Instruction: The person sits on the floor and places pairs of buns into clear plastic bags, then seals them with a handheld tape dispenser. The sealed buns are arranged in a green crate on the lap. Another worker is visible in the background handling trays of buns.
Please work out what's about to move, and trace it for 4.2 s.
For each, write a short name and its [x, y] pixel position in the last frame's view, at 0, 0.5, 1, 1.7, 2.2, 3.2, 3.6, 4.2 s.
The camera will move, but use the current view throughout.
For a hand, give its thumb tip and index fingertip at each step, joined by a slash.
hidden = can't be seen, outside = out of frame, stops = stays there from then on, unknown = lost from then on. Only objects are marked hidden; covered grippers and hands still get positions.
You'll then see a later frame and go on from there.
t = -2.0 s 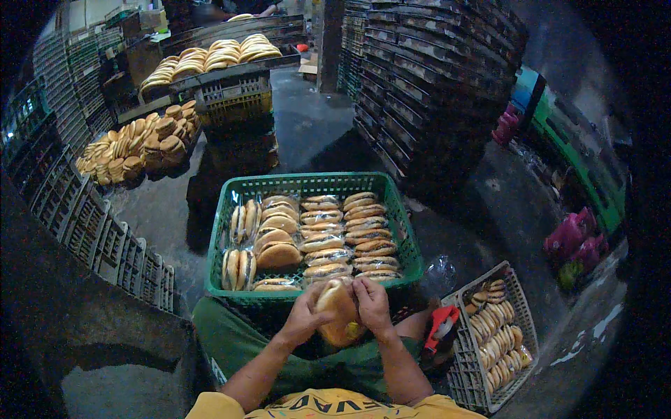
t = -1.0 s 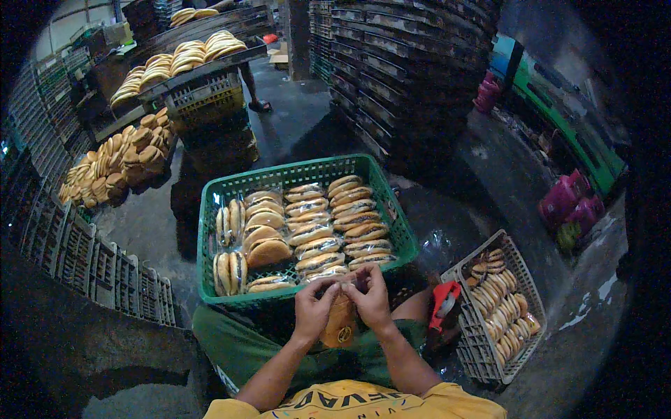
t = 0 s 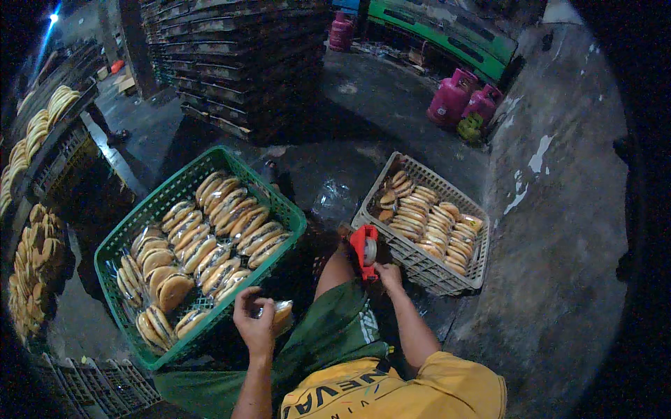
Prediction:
bagged pair of buns: [277, 317] [280, 314] [250, 323] [187, 302] [182, 308] stops
bagged pair of buns: [174, 291] [174, 291] [174, 291] [166, 288] [218, 304] [243, 327] [257, 322] [264, 307]
left hand: [271, 299]/[260, 289] [272, 301]/[263, 291] [248, 310]/[233, 295] [182, 302]/[177, 296] [211, 306]/[199, 285] [215, 310]/[211, 299] [241, 296]/[238, 287] [249, 291]/[250, 294]
right hand: [372, 262]/[375, 269] [354, 282]/[358, 283] [255, 316]/[258, 298] [162, 275]/[161, 269] [222, 283]/[224, 282] [233, 305]/[229, 299] [247, 288]/[244, 280] [256, 286]/[258, 283]

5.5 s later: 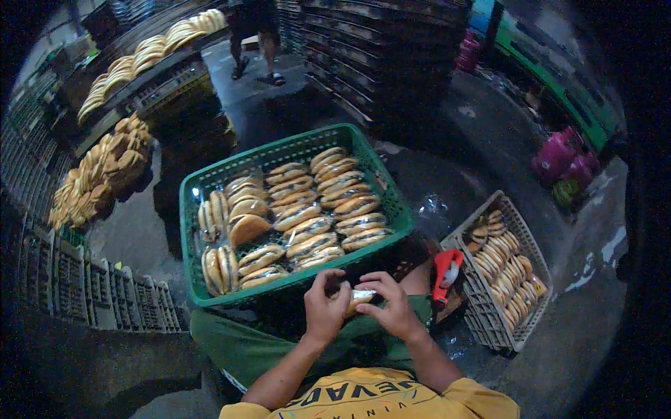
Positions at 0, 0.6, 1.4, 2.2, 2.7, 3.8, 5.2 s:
bagged pair of buns: [359, 301] [258, 240] [252, 243] stops
bagged pair of buns: [250, 229] [250, 229] [300, 260] [321, 295] [329, 306] [363, 295] [306, 237]
left hand: [348, 284]/[340, 273] [264, 242]/[258, 230] [294, 261]/[289, 238] [315, 286]/[317, 259] [315, 271]/[320, 267] [354, 278]/[348, 267] [315, 258]/[299, 231]
right hand: [358, 305]/[361, 289] [261, 204]/[265, 198] [319, 235]/[320, 235] [324, 266]/[319, 272] [334, 279]/[333, 277] [435, 264]/[434, 265] [349, 240]/[360, 239]

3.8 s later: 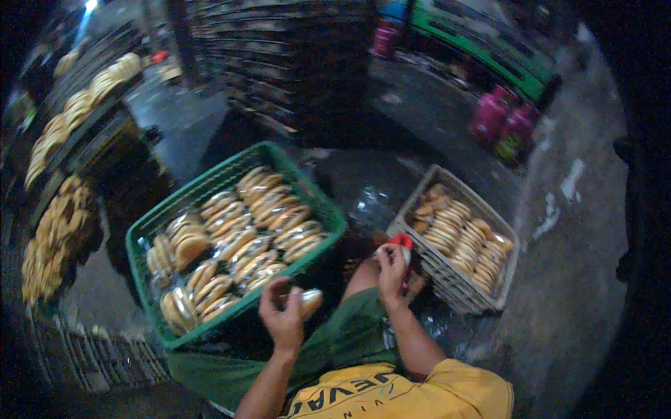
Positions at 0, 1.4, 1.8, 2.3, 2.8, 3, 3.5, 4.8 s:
bagged pair of buns: [306, 304] [242, 261] [195, 260] stops
bagged pair of buns: [191, 249] [191, 249] [195, 242] [224, 254] [256, 292] [263, 292] [266, 300] [281, 311]
left hand: [296, 289]/[287, 280] [255, 279]/[234, 257] [200, 249]/[187, 238] [216, 268]/[208, 250] [253, 303]/[240, 275] [256, 309]/[245, 275] [252, 301]/[247, 278] [271, 297]/[269, 288]
right hand: [379, 255]/[379, 255] [283, 254]/[296, 251] [273, 258]/[283, 249] [261, 249]/[253, 257] [266, 265]/[266, 269] [265, 263]/[270, 268] [269, 264]/[270, 271] [272, 272]/[276, 274]

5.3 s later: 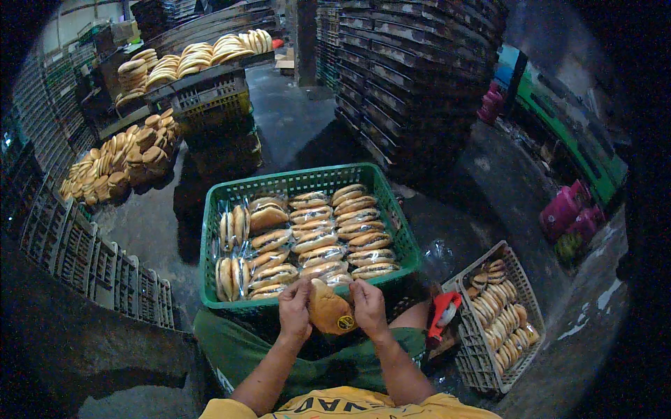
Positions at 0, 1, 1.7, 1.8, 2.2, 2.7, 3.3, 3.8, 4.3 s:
bagged pair of buns: [332, 310] [351, 329] [383, 308] [395, 308] [409, 318] [396, 314] [355, 296] [273, 234] [273, 234]
left hand: [306, 281]/[316, 277] [347, 293]/[347, 287] [361, 288]/[361, 287] [372, 292]/[372, 287] [381, 308]/[384, 298] [378, 310]/[378, 299] [361, 311]/[351, 280] [282, 240]/[278, 217] [286, 238]/[282, 224]
right hand: [350, 287]/[346, 293] [353, 297]/[353, 295] [373, 291]/[375, 291] [387, 294]/[388, 297] [437, 328]/[434, 334] [410, 333]/[410, 328] [367, 288]/[373, 283] [344, 265]/[351, 267] [344, 265]/[351, 268]

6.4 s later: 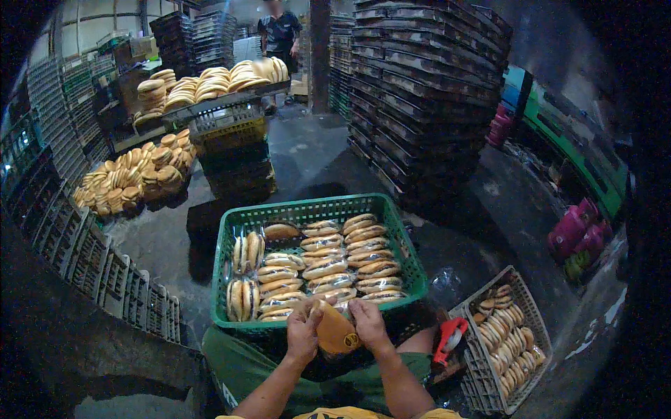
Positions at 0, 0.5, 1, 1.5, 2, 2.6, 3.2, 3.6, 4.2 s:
bagged pair of buns: [335, 330] [345, 340] [353, 350] [362, 331] [380, 348] [382, 348] [346, 297] [284, 245] [284, 245]
bagged pair of buns: [280, 231] [280, 231] [280, 231] [280, 231] [280, 231] [280, 231] [280, 231] [283, 233] [300, 233]
left hand: [321, 310]/[324, 299] [340, 313]/[342, 306] [351, 318]/[349, 309] [355, 313]/[355, 313] [379, 332]/[377, 325] [383, 337]/[381, 329] [346, 313]/[335, 282] [279, 237]/[275, 226] [293, 243]/[294, 229]
right hand: [352, 299]/[350, 309] [346, 318]/[347, 318] [361, 315]/[363, 312] [366, 314]/[368, 310] [440, 356]/[439, 362] [405, 355]/[407, 352] [380, 288]/[381, 293] [356, 288]/[366, 290] [364, 274]/[357, 280]

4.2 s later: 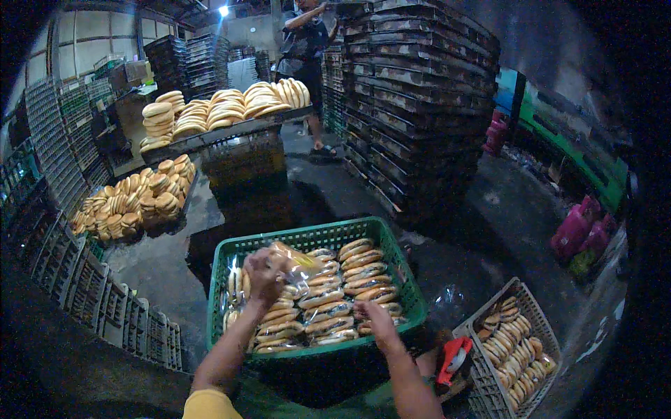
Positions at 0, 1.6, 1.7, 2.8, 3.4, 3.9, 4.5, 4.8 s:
bagged pair of buns: [294, 263] [350, 371] [351, 372] [374, 368] [367, 368] [380, 371] [322, 285] [277, 260]
left hand: [287, 274]/[286, 260] [332, 339]/[335, 334] [334, 339]/[337, 334] [367, 355]/[361, 349] [366, 355]/[365, 345] [373, 360]/[372, 348] [325, 305]/[315, 282] [262, 257]/[250, 251]
right hand: [360, 303]/[354, 308] [352, 348]/[350, 348] [353, 348]/[351, 347] [403, 352]/[404, 356] [446, 379]/[444, 386] [394, 372]/[398, 365] [358, 320]/[369, 320] [351, 320]/[362, 318]

